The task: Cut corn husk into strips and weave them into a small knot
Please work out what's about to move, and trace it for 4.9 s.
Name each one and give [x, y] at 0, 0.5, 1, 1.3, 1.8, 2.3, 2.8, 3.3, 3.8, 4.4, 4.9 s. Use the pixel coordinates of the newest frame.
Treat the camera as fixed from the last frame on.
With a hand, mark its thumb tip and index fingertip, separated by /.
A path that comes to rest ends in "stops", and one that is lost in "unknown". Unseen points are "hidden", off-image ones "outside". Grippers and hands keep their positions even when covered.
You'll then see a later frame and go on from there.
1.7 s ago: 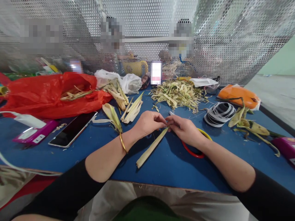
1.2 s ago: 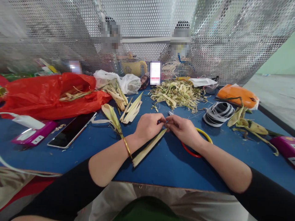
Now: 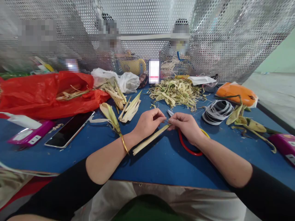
pale corn husk strips: [153, 137] [152, 136] [152, 138] [153, 138] [159, 133] [159, 123] [151, 116] [157, 98] [156, 91] [160, 94] [158, 104]
red and yellow handled scissors: [182, 134] [182, 134] [182, 134] [182, 134] [182, 134] [182, 134] [187, 133] [205, 103] [195, 109] [198, 109] [186, 114]
left hand: [165, 118]/[164, 121] [159, 116]/[158, 118] [162, 116]/[159, 119] [163, 116]/[161, 119] [176, 125]/[173, 126] [170, 117]/[165, 121] [167, 112]/[159, 115] [171, 88]/[163, 94] [163, 88]/[161, 93] [167, 94]/[166, 98] [170, 87]/[170, 94]
right hand: [167, 120]/[171, 123] [169, 117]/[170, 123] [166, 121]/[169, 128] [166, 120]/[167, 124] [172, 114]/[173, 119] [169, 125]/[163, 129] [193, 140]/[190, 133] [192, 113]/[187, 103] [195, 97]/[176, 108] [192, 97]/[174, 108] [178, 115]/[181, 113]

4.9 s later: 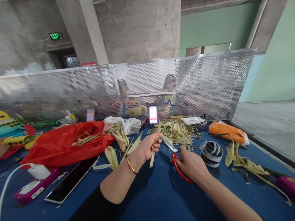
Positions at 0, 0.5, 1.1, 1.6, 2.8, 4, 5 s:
pale corn husk strips: [154, 147] [162, 176] [173, 147] [165, 147] [164, 150] [157, 159] [155, 157]
red and yellow handled scissors: [177, 157] [163, 168] stops
left hand: [163, 132]/[164, 138] [161, 157]/[164, 158] [169, 163]/[178, 174] [171, 167]/[176, 174] [173, 166]/[177, 174] [162, 160]/[165, 163] [160, 155]/[165, 158]
right hand: [174, 157]/[177, 155] [165, 168]/[159, 163] [169, 153]/[170, 154] [168, 155]/[169, 153] [165, 155]/[171, 159] [159, 179]/[155, 180] [166, 157]/[170, 161]

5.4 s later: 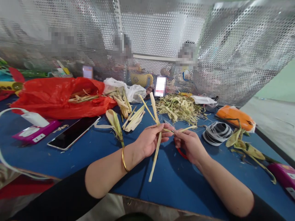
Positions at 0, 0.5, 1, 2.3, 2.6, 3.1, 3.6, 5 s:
pale corn husk strips: [159, 128] [159, 128] [169, 135] [170, 142] [166, 141] [159, 132] [163, 133] [166, 128]
left hand: [164, 125]/[169, 126] [165, 127]/[170, 127] [179, 142]/[180, 150] [180, 144]/[182, 153] [170, 139]/[176, 143] [162, 128]/[167, 128] [168, 133]/[171, 132] [166, 127]/[166, 125]
right hand: [173, 131]/[176, 137] [173, 129]/[180, 144] [172, 134]/[172, 138] [170, 131]/[170, 132] [175, 137]/[173, 141] [165, 146]/[164, 149] [159, 149]/[155, 149] [171, 135]/[167, 132]

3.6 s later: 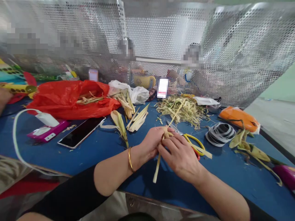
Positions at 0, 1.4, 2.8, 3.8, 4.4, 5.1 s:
pale corn husk strips: [166, 133] [169, 128] [173, 131] [176, 134] stops
left hand: [171, 133]/[174, 132] [169, 127]/[169, 126] [174, 133]/[173, 131] [175, 134]/[171, 132] [173, 135]/[173, 133] [173, 134]/[174, 132]
right hand: [162, 149]/[159, 148] [174, 135]/[170, 132] [177, 137]/[176, 136] [180, 127]/[178, 132] stops

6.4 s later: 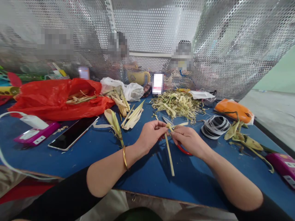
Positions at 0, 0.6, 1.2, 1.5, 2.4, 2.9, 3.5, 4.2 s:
right hand: [171, 132]/[177, 145] [170, 132]/[176, 145] [171, 133]/[178, 144] [170, 131]/[178, 144] [172, 126]/[172, 129] [170, 127]/[173, 132] [174, 124]/[169, 128] [171, 134]/[174, 141]

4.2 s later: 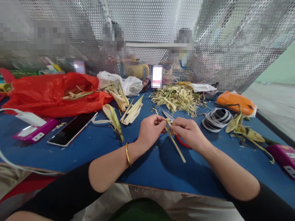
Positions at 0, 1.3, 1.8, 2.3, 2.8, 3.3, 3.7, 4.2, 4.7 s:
pale corn husk strips: [170, 129] [174, 132] [180, 139] [172, 130] [167, 126] [166, 117] [164, 117] stops
left hand: [166, 122]/[166, 123] [174, 133]/[178, 137] [181, 140]/[177, 150] [179, 132]/[174, 139] [170, 123]/[170, 127] [171, 120]/[169, 121] [166, 115]/[168, 119] [169, 121]/[170, 120] [170, 120]/[167, 121]
right hand: [172, 127]/[175, 135] [173, 119]/[177, 126] [187, 108]/[191, 115] [181, 110]/[183, 117] [175, 122]/[175, 124] [172, 130]/[167, 131] [174, 132]/[167, 135] [169, 130]/[165, 128] [164, 132]/[161, 131]

